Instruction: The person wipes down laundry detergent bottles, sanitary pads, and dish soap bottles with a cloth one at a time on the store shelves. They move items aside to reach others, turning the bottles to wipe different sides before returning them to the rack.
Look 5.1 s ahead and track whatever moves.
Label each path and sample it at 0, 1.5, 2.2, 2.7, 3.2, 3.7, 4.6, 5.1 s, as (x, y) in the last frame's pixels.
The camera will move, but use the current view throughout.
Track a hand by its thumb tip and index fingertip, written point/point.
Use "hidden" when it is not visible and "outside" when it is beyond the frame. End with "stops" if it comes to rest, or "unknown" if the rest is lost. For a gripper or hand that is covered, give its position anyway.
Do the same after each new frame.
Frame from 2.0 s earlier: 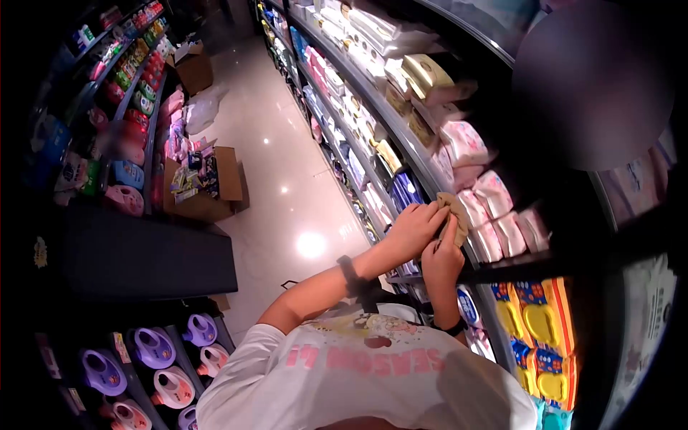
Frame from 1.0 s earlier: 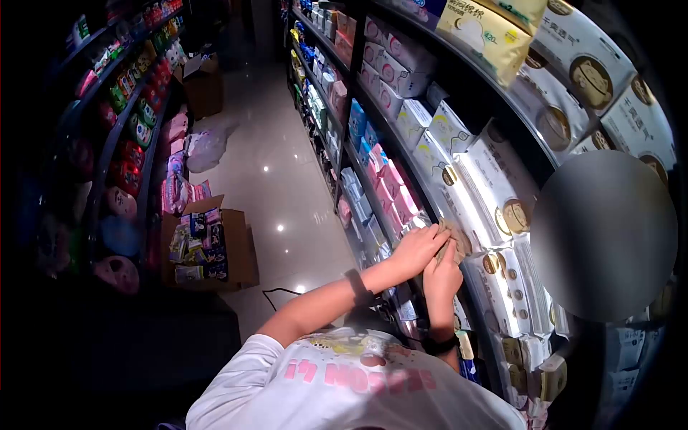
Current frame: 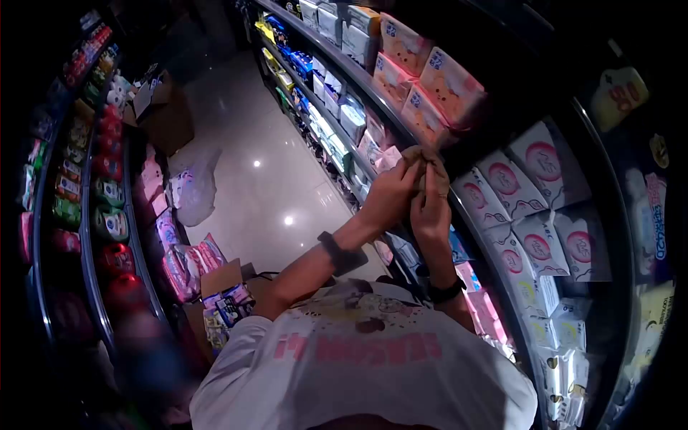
tan cleaning cloth: (424, 164) (278, 16) (255, 19) (211, 24) (179, 51) (167, 49) (109, 98) (73, 114)
left hand: (416, 190)/(419, 158) (272, 24)/(274, 14) (249, 28)/(253, 21) (207, 31)/(214, 32) (173, 53)/(174, 56) (165, 52)/(162, 52) (92, 113)/(89, 117) (66, 118)/(66, 123)
right hand: (419, 189)/(435, 158) (271, 27)/(282, 16) (244, 23)/(252, 18) (209, 17)/(208, 15) (186, 41)/(186, 43) (172, 47)/(170, 46) (109, 94)/(106, 98) (78, 114)/(71, 115)

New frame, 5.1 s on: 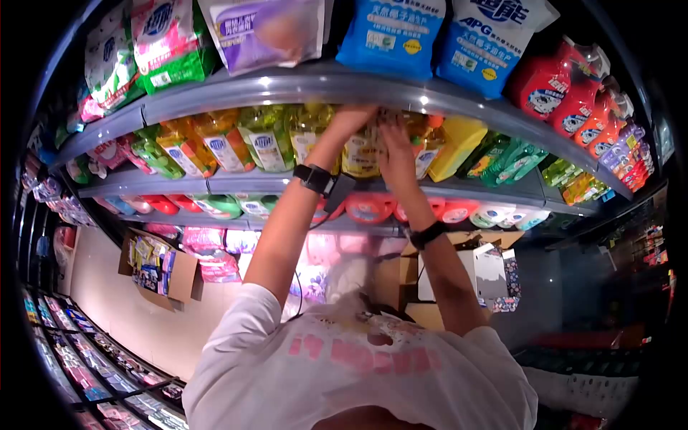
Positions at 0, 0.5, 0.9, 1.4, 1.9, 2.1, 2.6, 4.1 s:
tan cleaning cloth: (388, 127) (399, 141) (391, 157) (394, 160) (393, 139) (392, 136) (395, 137) (375, 126)
left hand: (384, 96)/(380, 94) (383, 132)/(378, 117) (372, 141)/(366, 125) (383, 123)/(374, 112) (379, 107)/(377, 97) (381, 105)/(373, 92) (387, 109)/(375, 93) (355, 113)/(351, 102)
right hand: (386, 145)/(381, 117) (392, 132)/(394, 119) (392, 145)/(389, 137) (389, 159)/(397, 144) (386, 150)/(398, 129) (386, 136)/(396, 117) (388, 143)/(400, 124) (372, 151)/(372, 133)

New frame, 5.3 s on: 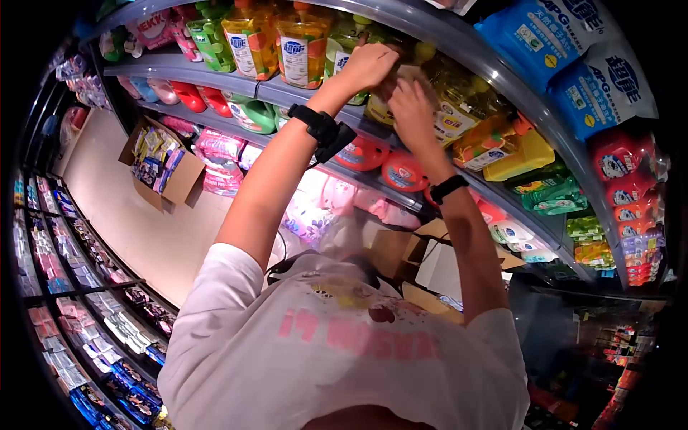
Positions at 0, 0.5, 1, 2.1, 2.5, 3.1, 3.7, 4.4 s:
tan cleaning cloth: (412, 84) (375, 115) (369, 136) (213, 129) (203, 123) (149, 60) (149, 38) (151, 41)
pink dish soap bottle: (185, 38) (185, 38) (185, 38) (185, 38) (205, 37) (176, 47) (171, 58) (152, 67)
left hand: (391, 55)/(394, 58) (392, 57)/(393, 56) (357, 110)/(356, 73) (141, 107)/(143, 96) (200, 9)/outside (154, 45)/(154, 32) (152, 53)/(152, 42) (137, 61)/(136, 47)
right hand: (396, 109)/(387, 94) (378, 137)/(377, 138) (365, 140)/(360, 119) (213, 120)/(227, 112) (205, 117)/(214, 108) (146, 71)/(153, 54) (150, 38)/(155, 27) (153, 39)/(154, 33)

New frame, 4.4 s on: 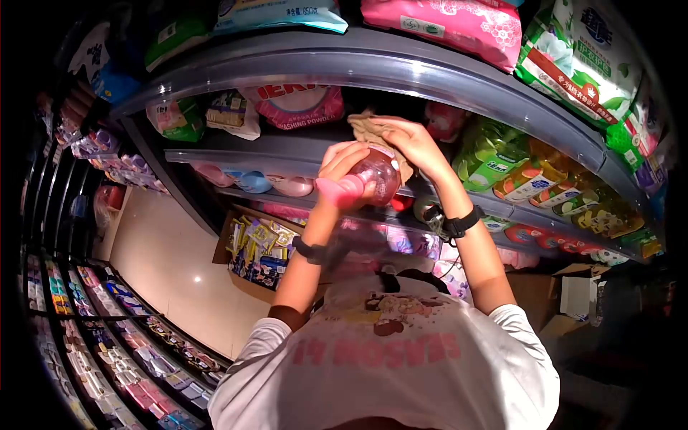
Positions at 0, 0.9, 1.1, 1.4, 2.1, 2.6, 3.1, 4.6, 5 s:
tan cleaning cloth: (374, 134) (380, 126) (396, 124) (372, 111) (380, 127) (392, 141) (386, 148) (432, 169) (450, 188)
pink dish soap bottle: (368, 177) (360, 157) (356, 147) (345, 145) (357, 141) (360, 127) (370, 118) (419, 132) (439, 134)
left hand: (378, 178)/(368, 149) (358, 152)/(345, 126) (355, 152)/(336, 127) (339, 149)/(331, 123) (367, 140)/(351, 117) (361, 111)/(344, 109) (378, 96)/(372, 97) (419, 142)/(394, 92) (440, 141)/(422, 101)
right hand: (385, 133)/(373, 119) (383, 155)/(381, 137) (394, 141)/(395, 128) (379, 139)/(372, 121) (389, 158)/(375, 139) (390, 134)/(393, 116) (393, 135)/(400, 114) (437, 165)/(444, 142) (458, 198)/(461, 170)

